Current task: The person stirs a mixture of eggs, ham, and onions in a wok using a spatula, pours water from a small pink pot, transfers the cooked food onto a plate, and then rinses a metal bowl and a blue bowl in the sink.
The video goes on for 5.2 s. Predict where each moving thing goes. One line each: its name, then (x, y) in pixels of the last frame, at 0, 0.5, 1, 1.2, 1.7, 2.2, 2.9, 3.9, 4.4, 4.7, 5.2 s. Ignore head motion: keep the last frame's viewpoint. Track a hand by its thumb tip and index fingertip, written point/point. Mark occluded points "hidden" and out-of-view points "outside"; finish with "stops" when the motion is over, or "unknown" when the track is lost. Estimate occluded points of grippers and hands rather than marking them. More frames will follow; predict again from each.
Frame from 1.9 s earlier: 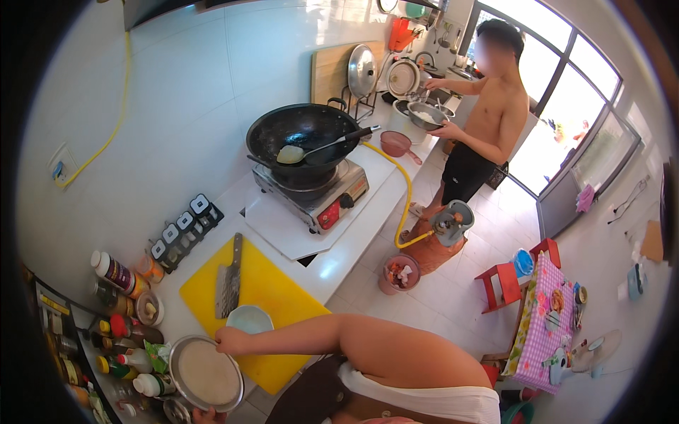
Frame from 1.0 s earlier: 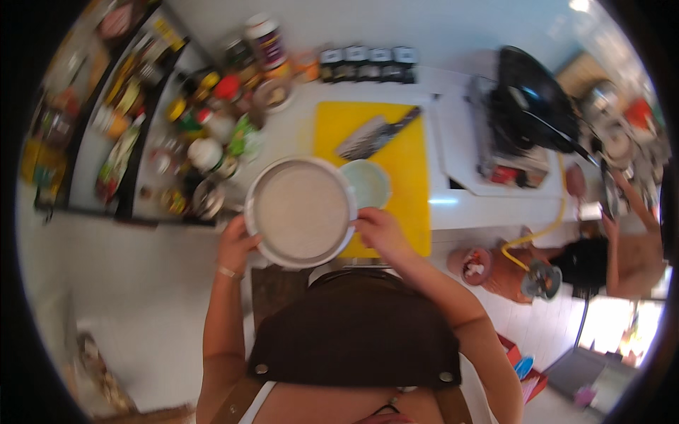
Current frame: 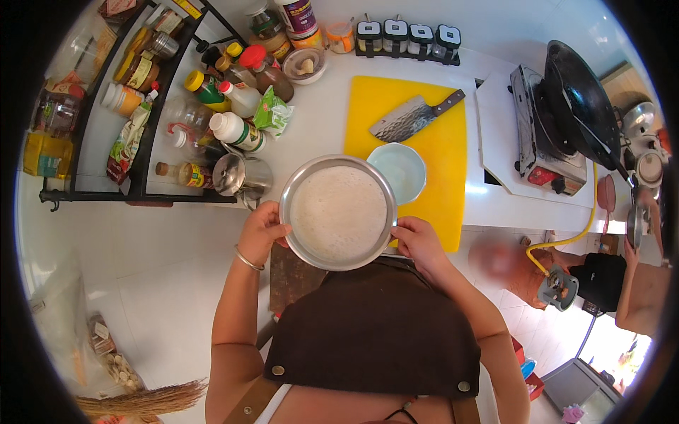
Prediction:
round stainless steel bowl: (338, 212) (347, 206) (358, 198) (360, 194) (361, 189) (362, 186) (367, 182) (369, 182) (368, 182) stops
left hand: (289, 227)/(289, 215) (291, 215)/(291, 205) (292, 202)/(293, 192) (292, 197)/(294, 187) (290, 189)/(293, 176) (289, 187)/(291, 174) (294, 178)/(297, 166) stops
right hand: (393, 227)/(391, 231) (393, 224)/(391, 228) (396, 221)/(392, 222) (396, 218)/(392, 220) (391, 217)/(386, 217) (390, 215)/(384, 214) (389, 215)/(384, 207) (388, 217)/(382, 209) stops

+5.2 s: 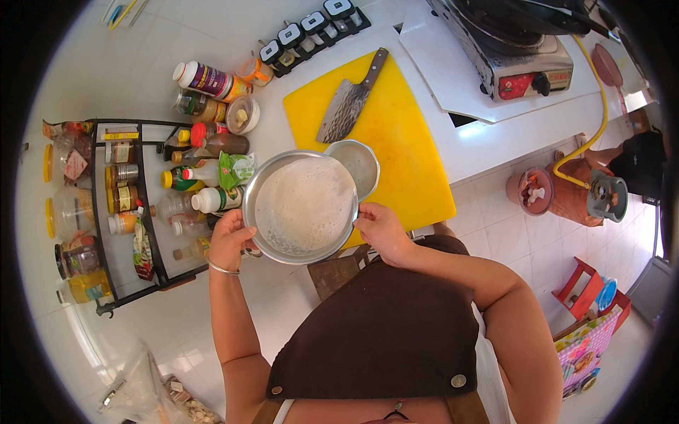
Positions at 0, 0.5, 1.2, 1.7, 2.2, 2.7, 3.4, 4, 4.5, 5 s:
round stainless steel bowl: (300, 207) (298, 213) (289, 230) (291, 233) (279, 213) (271, 189) stops
small pale blue bowl: (352, 170) (352, 170) (352, 170) (352, 170) (352, 170) (352, 170) (351, 170) (358, 173) (379, 188) (380, 186)
left hand: (253, 227)/(254, 215) (265, 238)/(265, 227) (268, 254)/(268, 244) (281, 255)/(280, 249) (283, 241)/(281, 238) (278, 220)/(276, 221) (354, 203)/(358, 195) (357, 201)/(357, 189) (365, 210)/(370, 194) (356, 204)/(368, 186)
right hand: (353, 221)/(347, 216) (352, 224)/(348, 218) (344, 237)/(336, 227) (337, 236)/(332, 224) (323, 216)/(320, 193) (361, 228)/(357, 224) (419, 216)/(414, 213) (440, 205)/(434, 203) (408, 201)/(407, 194) (403, 205)/(400, 203)

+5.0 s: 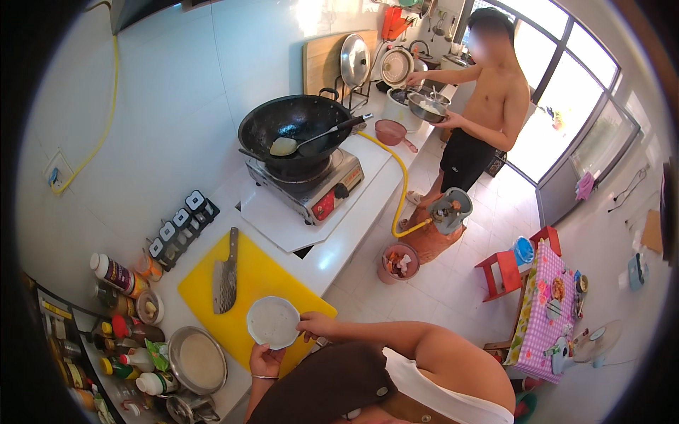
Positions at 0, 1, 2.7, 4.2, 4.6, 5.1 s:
small pale blue bowl: (274, 322) (276, 317) (524, 189) (484, 105) (462, 97) (445, 92)
left hand: (266, 345)/(267, 331) (267, 341)/(265, 328) (509, 191)/(508, 193) (480, 113)/(476, 112) (460, 107)/(455, 107) (448, 103)/(440, 104)
right hand: (297, 327)/(296, 329) (340, 347)/(338, 344) (515, 313)/(513, 318) (501, 148)/(501, 150) (476, 110)/(473, 111) (459, 82)/(457, 84)

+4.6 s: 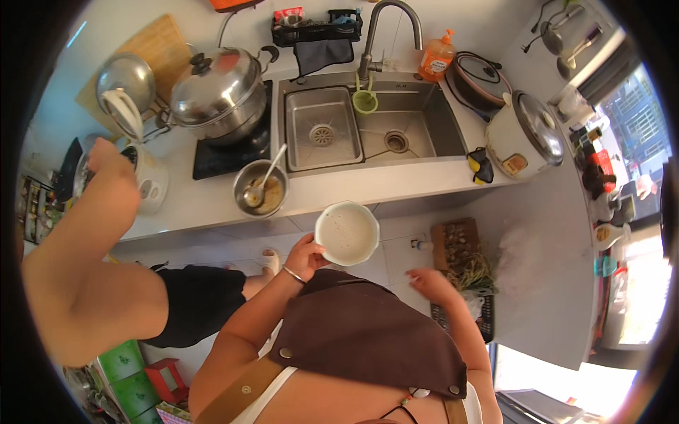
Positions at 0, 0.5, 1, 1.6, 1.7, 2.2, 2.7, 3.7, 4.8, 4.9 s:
small pale blue bowl: (347, 233) (339, 177) (330, 183) (334, 178) (334, 175) (331, 173) stops
left hand: (320, 248)/(326, 234) (315, 212)/(318, 197) (315, 223)/(314, 212) (322, 216)/(318, 205) (325, 213)/(321, 203) (329, 211)/(323, 203) (329, 208)/(324, 204) (330, 198)/(332, 199) (320, 206)/(329, 208) (318, 210)/(329, 211)
right hand: (414, 283)/(410, 276) (429, 185)/(420, 183) (494, 48)/(509, 55) (510, 38)/(521, 33) (508, 48)/(511, 42) (419, 152)/(418, 143) (437, 179)/(429, 179) (414, 146)/(402, 150) (407, 157)/(398, 156) (410, 162)/(402, 159)

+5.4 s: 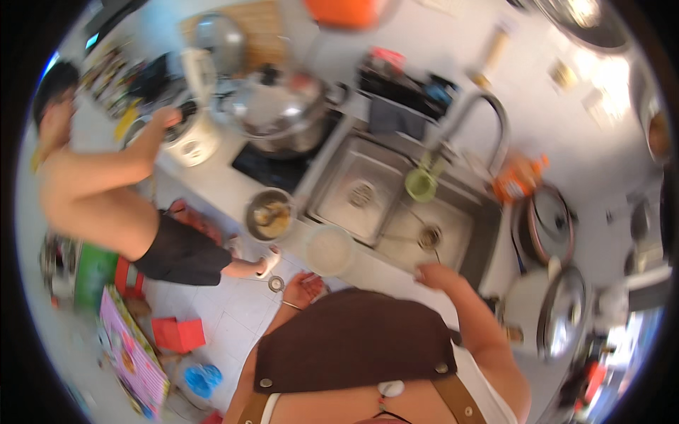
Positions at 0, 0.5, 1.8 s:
left hand: (302, 271)/(312, 274) (293, 274)/(303, 279) (294, 288)/(293, 289)
right hand: (416, 282)/(420, 272) (422, 281)/(427, 275) (400, 296)/(403, 283)

